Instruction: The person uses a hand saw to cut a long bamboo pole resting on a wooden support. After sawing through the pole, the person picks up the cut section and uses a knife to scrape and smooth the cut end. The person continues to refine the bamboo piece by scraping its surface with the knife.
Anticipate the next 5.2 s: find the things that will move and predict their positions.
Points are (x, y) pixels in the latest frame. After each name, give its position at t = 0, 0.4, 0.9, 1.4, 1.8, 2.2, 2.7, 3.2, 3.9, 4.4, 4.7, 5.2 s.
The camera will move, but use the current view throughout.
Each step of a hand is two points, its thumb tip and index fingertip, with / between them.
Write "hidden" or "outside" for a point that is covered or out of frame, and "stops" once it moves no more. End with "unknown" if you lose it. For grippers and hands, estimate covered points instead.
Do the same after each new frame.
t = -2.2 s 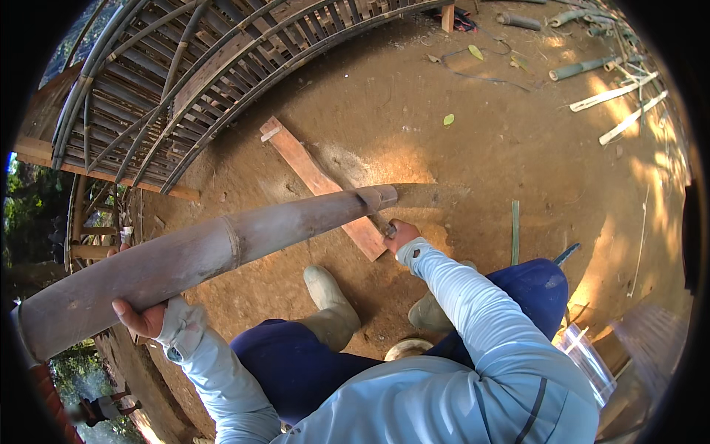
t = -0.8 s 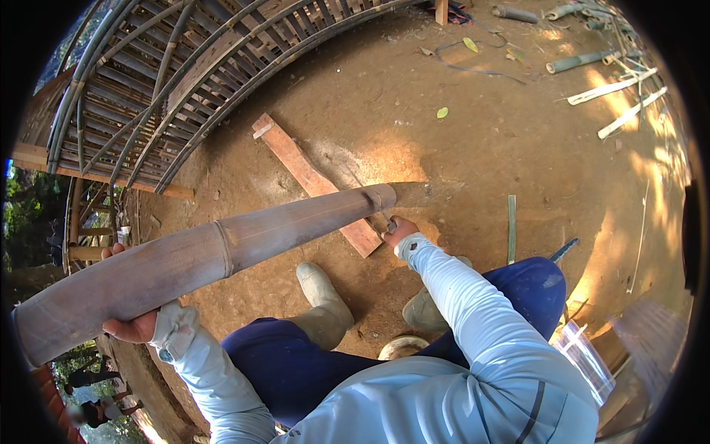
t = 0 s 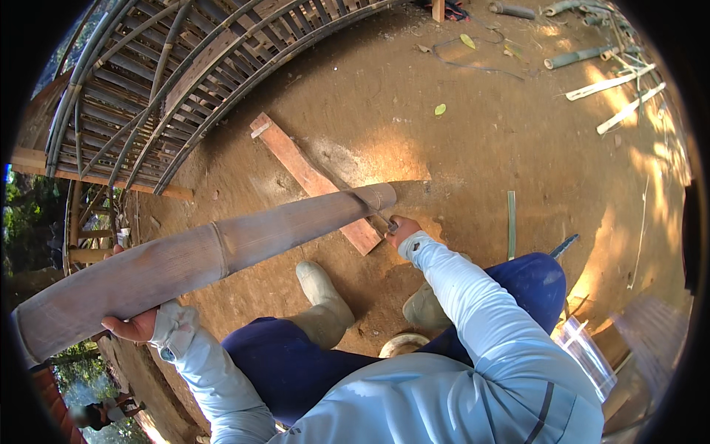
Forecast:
thick gray-brown bamboo pole: (205, 253) (211, 256) (203, 269) (166, 303) (167, 295) (176, 320) (172, 314) (174, 323) (176, 318) (182, 328) (184, 333) (193, 332)
long machete knife: (367, 206) (384, 199) (390, 198) (331, 220) (267, 226) (321, 221) (321, 205) (300, 235) (331, 204) (304, 226) (308, 229) (304, 223)
left hand: (106, 319)/(107, 262) (109, 318)/(110, 257) (101, 335)/(102, 278) (92, 375)/(82, 327) (70, 373)/(68, 337) (85, 406)/(65, 363) (92, 414)/(61, 362) (100, 416)/(66, 365) (100, 419)/(63, 364) (106, 425)/(66, 370) (109, 429)/(70, 376) (115, 431)/(73, 379)
right hand: (391, 236)/(395, 223) (392, 232)/(399, 221) (398, 237)/(405, 225) (355, 256)/(360, 244) (315, 261)/(319, 250) (347, 248)/(349, 238) (352, 239)/(353, 232) (346, 250)/(345, 242) (357, 233)/(360, 228) (353, 241)/(354, 234) (351, 245)/(350, 237) (351, 242)/(348, 235)

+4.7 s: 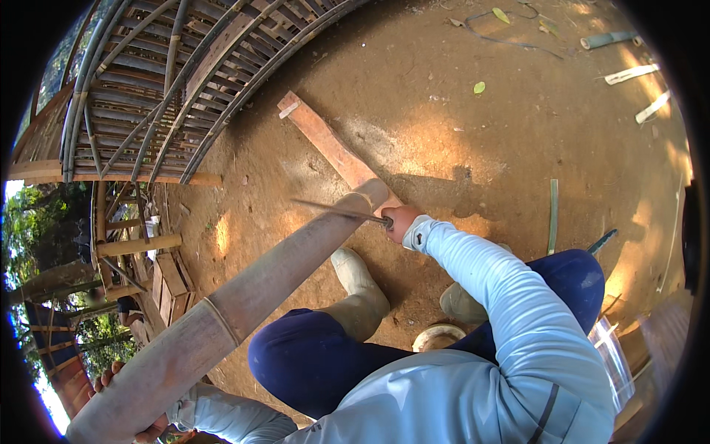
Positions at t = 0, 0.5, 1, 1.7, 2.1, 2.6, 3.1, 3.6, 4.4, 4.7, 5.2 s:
thick gray-brown bamboo pole: (213, 327) (222, 327) (221, 326) (228, 330) (232, 327) (235, 335) (222, 322) (227, 327) (233, 339) (233, 335) (229, 330)
long machete knife: (344, 212) (340, 206) (370, 185) (357, 208) (378, 183) (383, 184) (396, 194) (398, 192) (355, 215) (379, 204) (386, 202)
left hand: (137, 428)/(97, 381) (142, 430)/(100, 383) (149, 440)/(96, 397) outside/(100, 405) outside/(99, 409) outside/(99, 413) outside/(105, 387) (143, 426)/(121, 377) outside/(125, 396) (153, 440)/(123, 392) (142, 431)/(119, 384)
right hand: (389, 229)/(388, 221) (390, 226)/(387, 219) (407, 213)/(406, 207) (405, 221)/(402, 216) (417, 211)/(417, 207) (421, 207)/(420, 199) (419, 228)/(423, 221) (420, 224)/(422, 216) (406, 235)/(402, 225) (408, 230)/(409, 223) (409, 230)/(411, 221)

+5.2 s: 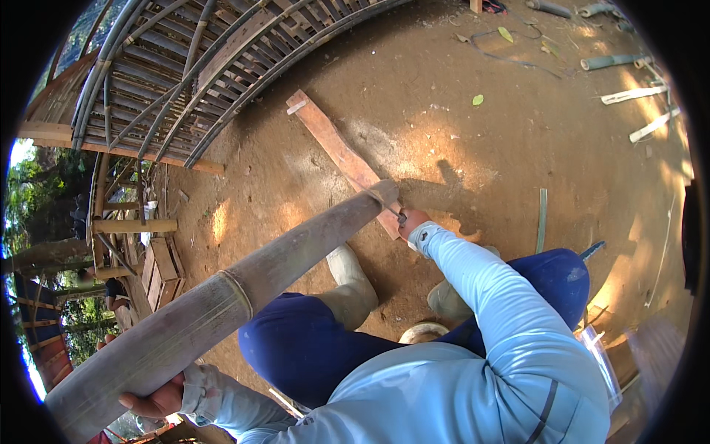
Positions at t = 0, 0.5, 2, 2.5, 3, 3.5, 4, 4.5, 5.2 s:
thick gray-brown bamboo pole: (222, 302) (222, 302) (236, 315) (242, 319) (241, 317) (240, 316) (240, 314) (222, 307) (207, 332)
long machete knife: (379, 201) (374, 183) (381, 195) (383, 194) (382, 194) (381, 200) (388, 199) (386, 197) (382, 216)
left hand: (120, 396)/(104, 347) (123, 401)/(101, 348) (149, 428)/(97, 369) (158, 439)/(99, 381) (163, 437)/(101, 379) (159, 432)/(101, 368) (155, 435)/(99, 367) (136, 402)/(107, 358) (124, 386)/(98, 340)
right hand: (400, 228)/(402, 221) (405, 225)/(406, 219) (410, 220)/(414, 215) (415, 222)/(417, 216) (416, 221)/(409, 209) (411, 221)/(410, 214) (413, 228)/(414, 222) (397, 247)/(404, 236) (398, 264)/(408, 249)

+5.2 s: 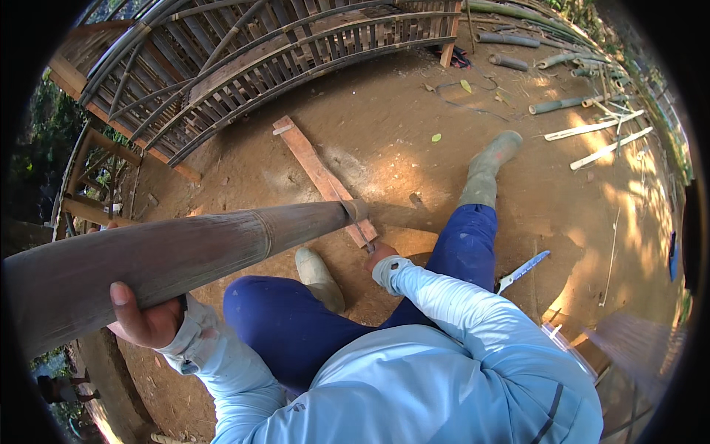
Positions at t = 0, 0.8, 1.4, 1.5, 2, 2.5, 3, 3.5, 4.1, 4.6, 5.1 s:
thick gray-brown bamboo pole: (233, 240) (221, 260) (222, 264) (224, 269) (226, 262) (229, 261) (225, 263) (229, 260) (233, 268) (231, 271) (232, 276)
long machete knife: (354, 219) (339, 207) (351, 198) (340, 210) (328, 195) (344, 195) (344, 197) (344, 200) (336, 197) (344, 197) (347, 199)
left hand: (115, 282)/(91, 240) (114, 350)/(83, 270) (118, 353)/(72, 270) (119, 352)/(73, 270) (127, 364)/(78, 275) (132, 366)/(78, 275) (118, 368)/(72, 279) (114, 367)/(77, 265) (114, 356)/(79, 267) (102, 346)/(73, 264) (95, 334)/(71, 260)
right hand: (367, 260)/(375, 249) (364, 248)/(365, 233) (361, 231)/(364, 225) (362, 232)/(363, 225) (357, 228)/(356, 220) (362, 228)/(363, 223) (362, 230)/(362, 223) (363, 233)/(363, 225) (367, 223)/(366, 218) (369, 224)/(369, 220) (375, 225)/(373, 219)

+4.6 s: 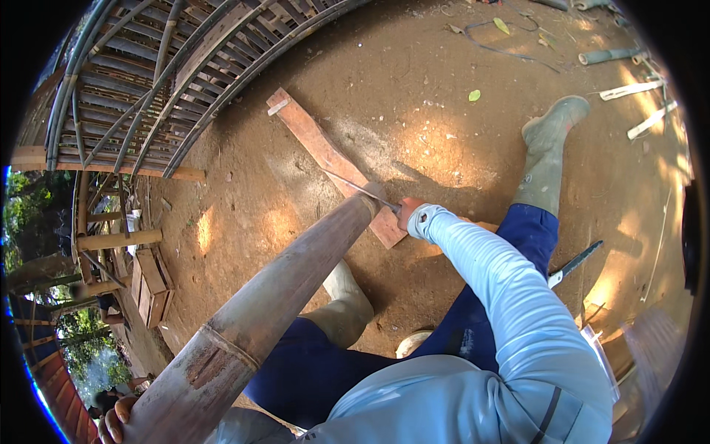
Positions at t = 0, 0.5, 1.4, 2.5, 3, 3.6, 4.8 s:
thick gray-brown bamboo pole: (226, 351) (229, 352) (224, 342) (184, 308) (189, 325) hidden (202, 337)
long machete knife: (362, 190) (366, 190) (380, 180) (353, 204) (322, 189) (334, 194) (327, 194)
left hand: outside/(95, 411) outside/(92, 406) outside/(93, 405) (113, 415)/(91, 360) (126, 440)/(88, 385) unknown
right hand: (396, 223)/(396, 215) (402, 222)/(401, 212) (404, 227)/(411, 215) (372, 249)/(382, 234) (363, 224)/(366, 213) (364, 230)/(365, 215) (373, 220)/(371, 209)

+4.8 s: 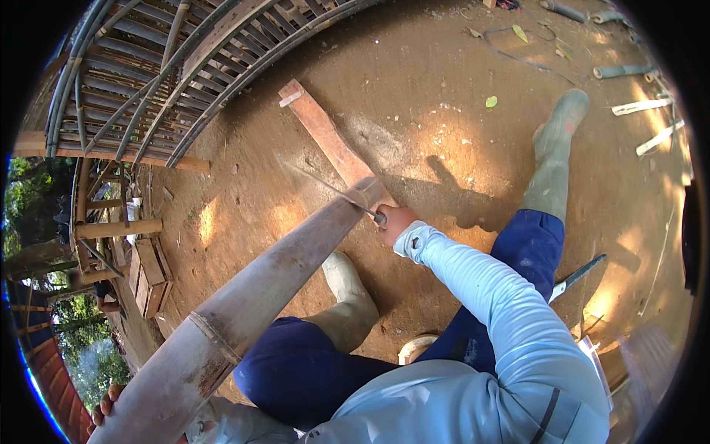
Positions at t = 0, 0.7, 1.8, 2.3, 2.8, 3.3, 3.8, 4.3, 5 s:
thick gray-brown bamboo pole: (209, 342) (217, 344) (183, 326) (132, 356) (81, 173) (93, 204) (224, 319) (218, 321) (226, 326)
long machete knife: (341, 194) (366, 189) (412, 207) (419, 215) (459, 224) (453, 220) (448, 159) (446, 118) (389, 126)
right hand: (387, 224)/(385, 213) (398, 219)/(398, 209) (420, 262)/(426, 254) (429, 273)/(438, 262) (450, 289)/(458, 281) (450, 287)/(460, 278) (452, 234)/(466, 217) (467, 192)/(473, 180) (455, 179)/(458, 170)

